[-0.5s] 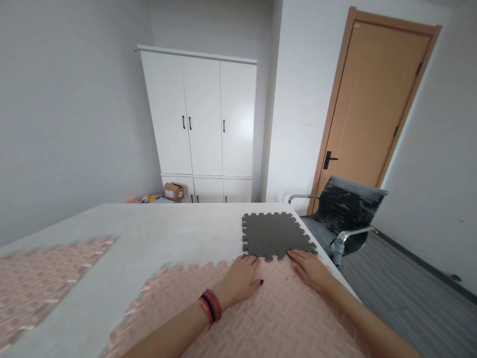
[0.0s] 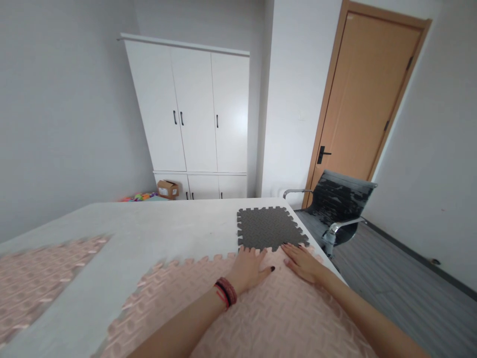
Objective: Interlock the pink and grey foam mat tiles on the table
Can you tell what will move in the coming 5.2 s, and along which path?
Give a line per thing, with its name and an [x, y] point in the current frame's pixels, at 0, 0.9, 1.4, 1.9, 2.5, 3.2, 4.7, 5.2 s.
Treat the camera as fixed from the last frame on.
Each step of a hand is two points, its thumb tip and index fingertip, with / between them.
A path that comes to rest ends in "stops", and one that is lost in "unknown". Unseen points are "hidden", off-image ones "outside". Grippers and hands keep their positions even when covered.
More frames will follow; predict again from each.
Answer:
pink foam mat tile: [37, 280] [37, 280] [14, 281] outside [203, 236] [198, 237] [205, 236] [205, 236]
right hand: [286, 260]/[282, 247] [297, 258]/[295, 248] [294, 262]/[294, 247] [293, 261]/[294, 247] [267, 253]/[265, 244] [240, 250]/[241, 248] [239, 255]/[239, 248] [228, 259]/[224, 255]

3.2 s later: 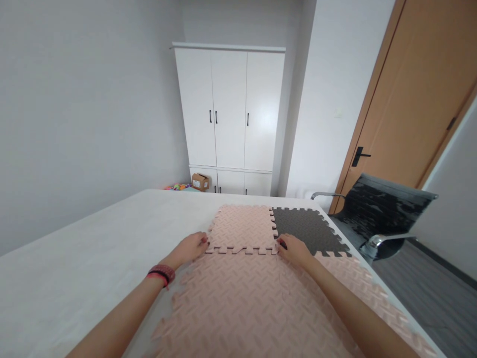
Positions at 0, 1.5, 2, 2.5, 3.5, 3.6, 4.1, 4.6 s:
left hand: [210, 244]/[206, 244] [215, 248]/[214, 249] [212, 261]/[220, 251] [219, 263]/[224, 255] [236, 268]/[235, 251] stops
right hand: [279, 246]/[279, 245] [278, 251]/[276, 244] [270, 253]/[264, 249] [257, 262]/[251, 259] [272, 243]/[275, 241] [272, 243]/[274, 240] [264, 235]/[268, 229] [263, 226]/[268, 221]

